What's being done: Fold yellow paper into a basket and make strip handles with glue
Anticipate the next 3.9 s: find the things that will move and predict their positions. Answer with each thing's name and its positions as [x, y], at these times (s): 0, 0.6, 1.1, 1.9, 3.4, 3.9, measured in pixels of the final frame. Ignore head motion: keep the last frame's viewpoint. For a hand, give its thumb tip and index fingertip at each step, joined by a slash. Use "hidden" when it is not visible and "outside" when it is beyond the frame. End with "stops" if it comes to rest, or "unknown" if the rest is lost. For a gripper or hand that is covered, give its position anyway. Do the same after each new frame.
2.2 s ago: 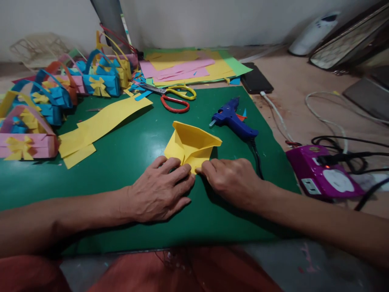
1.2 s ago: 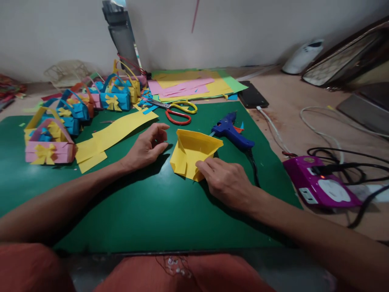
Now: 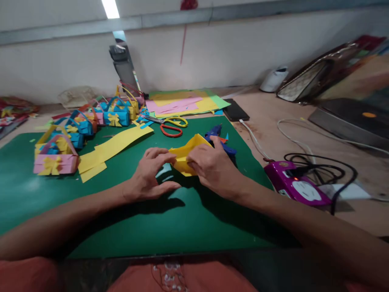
folded yellow paper basket: [187, 155] [184, 135] [187, 139] [187, 150] [178, 153] [188, 152]
left hand: [181, 182]/[176, 160] [183, 142]/[182, 122] [184, 146]/[176, 151] [177, 149]/[176, 152] [181, 142]/[174, 140] [187, 156]/[184, 147]
right hand: [194, 161]/[190, 167] [192, 129]/[189, 136] [195, 130]/[189, 133] [191, 148]/[202, 151] [186, 143]/[185, 144] [187, 133]/[183, 118]

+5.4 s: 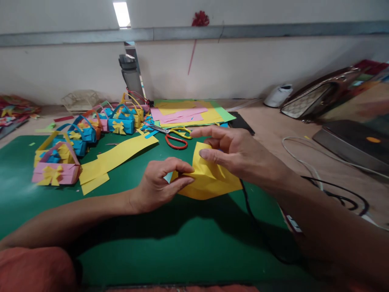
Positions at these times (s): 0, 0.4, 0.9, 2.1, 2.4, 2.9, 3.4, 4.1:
folded yellow paper basket: [205, 175] [204, 178] [201, 178] [192, 166] [193, 169] [192, 179] stops
left hand: [194, 177]/[193, 174] [196, 180]/[196, 182] [196, 183]/[188, 182] [195, 177]/[192, 177] [197, 178]/[189, 179] [194, 175]/[185, 181] [192, 172]/[182, 179] [193, 180]/[183, 168]
right hand: [199, 151]/[188, 137] [197, 158]/[184, 145] [196, 160]/[180, 145] [201, 174]/[201, 168] [202, 176]/[202, 178] [208, 174]/[202, 181] [212, 176]/[204, 183] [210, 177]/[203, 183]

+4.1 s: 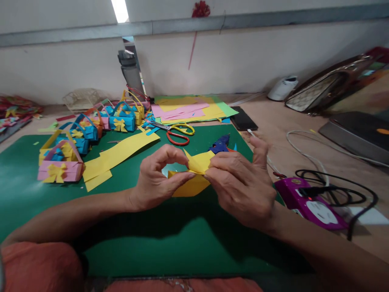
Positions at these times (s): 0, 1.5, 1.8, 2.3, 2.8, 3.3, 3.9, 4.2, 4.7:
folded yellow paper basket: [196, 172] [196, 171] [196, 176] [191, 180] [192, 178] [191, 181] [189, 183] [192, 181] [196, 172]
left hand: [196, 174]/[185, 163] [195, 169]/[194, 172] [195, 169]/[193, 171] [196, 167]/[190, 169] [185, 160]/[187, 167] [191, 165]/[193, 169] [188, 157]/[187, 165] [192, 162]/[190, 162] [193, 167]/[190, 167]
right hand: [213, 171]/[205, 177] [207, 171]/[200, 175] [208, 170]/[206, 177] [202, 165]/[200, 171] [209, 162]/[203, 171] [203, 164]/[199, 171] [211, 157]/[208, 165] [208, 161]/[206, 168] [208, 163]/[206, 168]

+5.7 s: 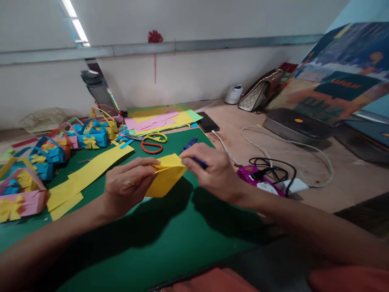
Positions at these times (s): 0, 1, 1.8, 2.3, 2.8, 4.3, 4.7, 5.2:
folded yellow paper basket: [165, 174] [149, 157] [145, 155] [145, 155] [144, 155] [146, 159] [149, 168] [154, 184]
blue hot glue gun: [194, 152] [212, 127] [201, 181] [196, 185] [192, 190] [191, 181] [187, 149] [176, 156]
left hand: [157, 171]/[158, 176] [141, 161]/[139, 168] [143, 163]/[143, 171] [142, 164]/[146, 170] [142, 165]/[143, 172] [146, 167]/[147, 172] [146, 166]/[144, 168] [154, 172]/[146, 175]
right hand: [182, 157]/[180, 161] [199, 148]/[204, 150] [192, 193]/[182, 169] unknown

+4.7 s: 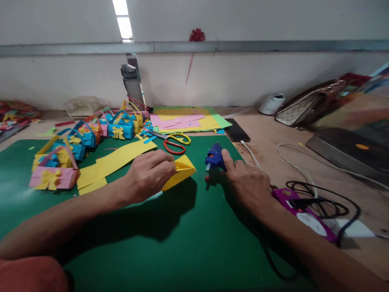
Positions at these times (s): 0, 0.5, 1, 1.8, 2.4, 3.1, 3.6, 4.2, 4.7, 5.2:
folded yellow paper basket: [179, 172] [185, 190] [183, 198] [183, 208] [182, 205] [186, 200] [187, 204] [184, 210] [185, 214] [188, 204]
left hand: [176, 169]/[173, 171] [187, 178]/[177, 180] [189, 182]/[184, 175] [190, 187]/[189, 193] [184, 177]/[183, 186] [183, 172]/[182, 180] [184, 176]/[186, 183] [188, 183]/[185, 185] [187, 183]/[186, 188] [175, 160]/[169, 175]
right hand: [228, 167]/[223, 151] [215, 170]/[209, 162] [192, 182]/[193, 187] [194, 184]/[194, 191] [189, 177]/[189, 185] [205, 159]/[205, 167] [196, 175]/[197, 182] [190, 178]/[190, 187] [189, 180]/[191, 189] [198, 172]/[199, 182]

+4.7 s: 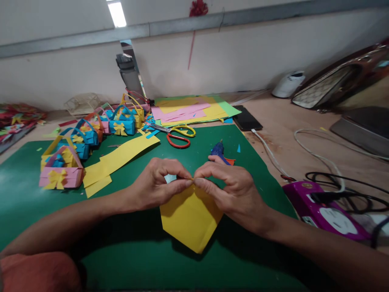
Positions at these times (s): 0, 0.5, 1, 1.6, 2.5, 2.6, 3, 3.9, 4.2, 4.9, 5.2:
folded yellow paper basket: [191, 214] [194, 203] [193, 203] [194, 197] [198, 171] [198, 170] [191, 174] [191, 179] [190, 182] [183, 181] [182, 182]
left hand: [192, 181]/[191, 186] [178, 155]/[173, 173] [183, 158]/[179, 163] [183, 166]/[172, 182] [172, 143]/[172, 137] [173, 149]/[170, 145] [177, 155]/[179, 159] [184, 169]/[185, 175] [184, 173]/[186, 180] [186, 165]/[184, 174] [184, 166]/[184, 173]
right hand: [194, 176]/[197, 187] [204, 168]/[206, 179] [203, 166]/[205, 178] [215, 147]/[213, 167] [213, 155]/[202, 147] [212, 155]/[202, 148] [209, 159]/[196, 155] [203, 181]/[198, 186] [202, 179]/[198, 182] [200, 196]/[191, 193] [201, 199]/[193, 195]

